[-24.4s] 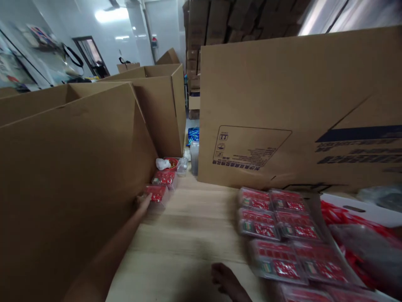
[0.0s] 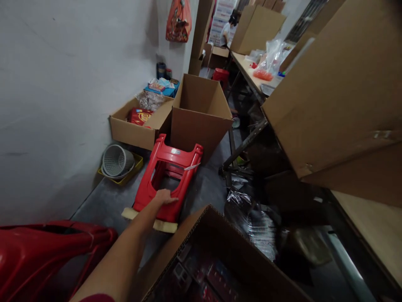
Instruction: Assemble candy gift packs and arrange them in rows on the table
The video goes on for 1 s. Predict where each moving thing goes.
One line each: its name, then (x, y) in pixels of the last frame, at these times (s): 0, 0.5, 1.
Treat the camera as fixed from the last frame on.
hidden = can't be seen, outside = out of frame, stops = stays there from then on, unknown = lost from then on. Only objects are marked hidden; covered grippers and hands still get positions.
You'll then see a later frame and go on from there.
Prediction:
red plastic stool: hidden (71, 186) outside

